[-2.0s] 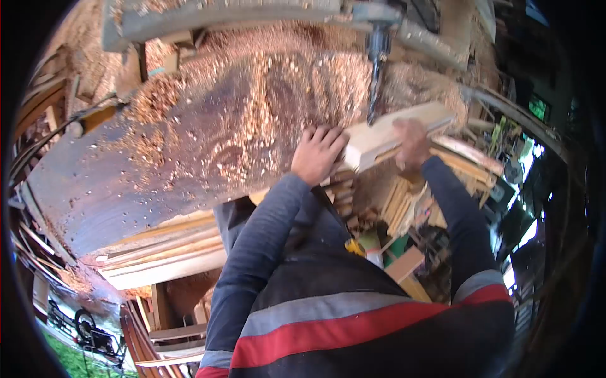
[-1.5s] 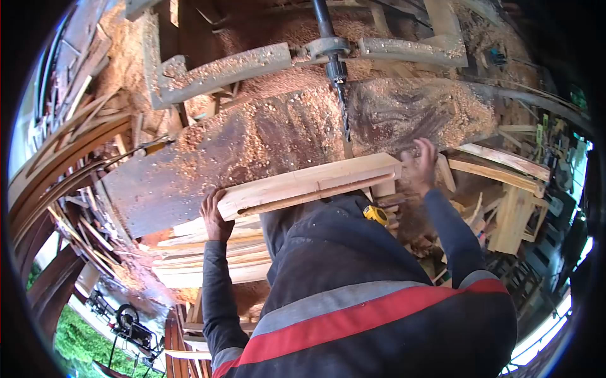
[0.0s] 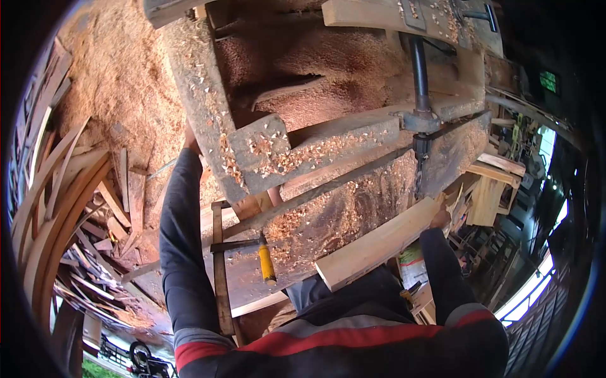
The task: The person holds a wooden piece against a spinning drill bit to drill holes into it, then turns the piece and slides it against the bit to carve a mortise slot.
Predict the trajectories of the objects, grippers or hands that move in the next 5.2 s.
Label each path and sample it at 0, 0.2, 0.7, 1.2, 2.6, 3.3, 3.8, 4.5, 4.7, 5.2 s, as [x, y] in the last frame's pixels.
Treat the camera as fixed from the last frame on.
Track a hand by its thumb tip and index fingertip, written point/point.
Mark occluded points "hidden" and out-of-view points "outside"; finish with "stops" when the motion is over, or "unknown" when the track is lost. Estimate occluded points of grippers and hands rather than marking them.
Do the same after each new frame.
pale wooden piece with a long groove: [383, 244] [382, 243] [375, 241] [384, 238] [411, 217] [412, 216] [413, 216] [406, 233] [403, 241] [387, 244]
left hand: [195, 111]/[207, 111] [189, 106]/[201, 103] [176, 141]/[171, 129] [327, 307]/[287, 311] [374, 241]/[383, 226] [374, 236]/[380, 225] [376, 237]/[383, 224] [373, 248]/[381, 238] [376, 253]/[384, 250] [361, 259]/[371, 251]
right hand: [441, 203]/[435, 207] [440, 203]/[434, 206] [442, 203]/[439, 204] [446, 203]/[439, 203] [451, 206]/[437, 197] [453, 203]/[439, 193] [454, 198]/[439, 188] [437, 216]/[435, 212] [424, 237]/[431, 224] [408, 241]/[423, 228]

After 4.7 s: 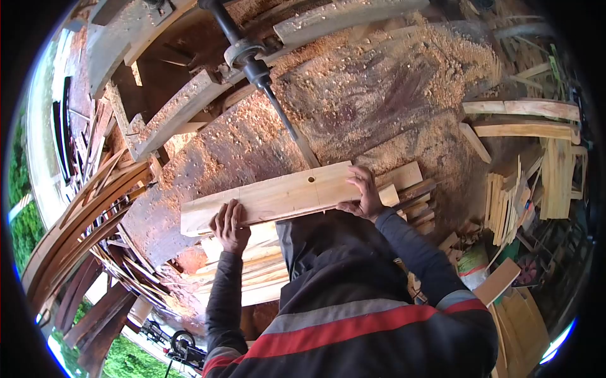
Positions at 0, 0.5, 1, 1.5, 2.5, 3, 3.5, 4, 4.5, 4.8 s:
left hand: [240, 210]/[238, 203] [245, 222]/[243, 210] [247, 221]/[245, 212] [249, 220]/[245, 212] [251, 221]/[242, 204] [259, 228]/[245, 201] stops
right hand: [340, 201]/[351, 178] [340, 213]/[350, 189] [341, 209]/[350, 193] [342, 207]/[350, 194] [343, 146]/[348, 145] [342, 146]/[347, 148] stops

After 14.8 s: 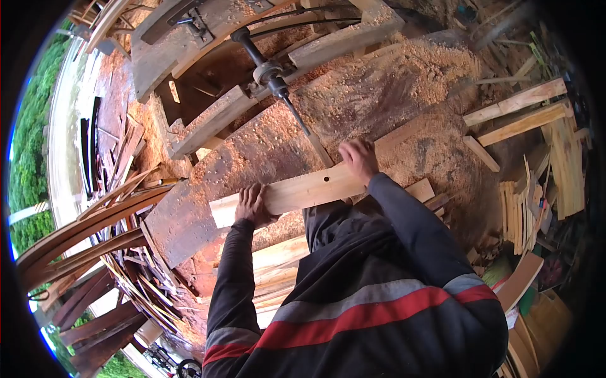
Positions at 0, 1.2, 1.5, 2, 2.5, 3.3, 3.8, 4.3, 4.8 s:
pale wooden piece with a long groove: [292, 193] [285, 196] [290, 195] [288, 190] [281, 172] [279, 148] [277, 145] [276, 143] [273, 142]
left hand: [274, 215]/[264, 184] [273, 218]/[263, 184] [277, 216]/[263, 184] [282, 211]/[265, 182] [266, 190]/[261, 171] [259, 172]/[259, 154] [260, 168]/[258, 154] stops
right hand: [342, 150]/[346, 147] [351, 202]/[345, 175] [358, 193]/[347, 176] [359, 190]/[348, 167] [345, 166]/[347, 143] [347, 116]/[340, 121] [342, 116]/[338, 119] [337, 110]/[333, 113] [333, 106]/[330, 109]

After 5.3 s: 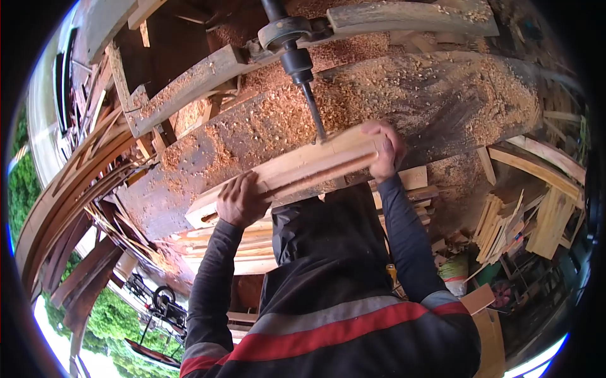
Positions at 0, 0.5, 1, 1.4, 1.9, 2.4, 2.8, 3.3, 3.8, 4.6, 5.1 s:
pale wooden piece with a long groove: [290, 173] [288, 180] [281, 173] [278, 171] [277, 170] [286, 187] [288, 182] [284, 172] [281, 173] [278, 170] [283, 168]
left hand: [265, 195]/[255, 174] [262, 198]/[262, 176] [262, 190]/[258, 169] [263, 188]/[256, 167] [267, 186]/[255, 166] [271, 201]/[263, 177] [253, 198]/[252, 181] [248, 193]/[248, 171] [251, 191]/[248, 170] [256, 190]/[246, 171] [256, 189]/[247, 169]
right hand: [385, 140]/[372, 130] [399, 163]/[385, 159] [401, 149]/[385, 146] [392, 138]/[382, 137] [386, 121]/[376, 122] [390, 152]/[384, 152] [402, 157]/[394, 153] [399, 143]/[391, 140] [395, 138]/[389, 135] [390, 118]/[384, 120] [393, 124]/[387, 126]

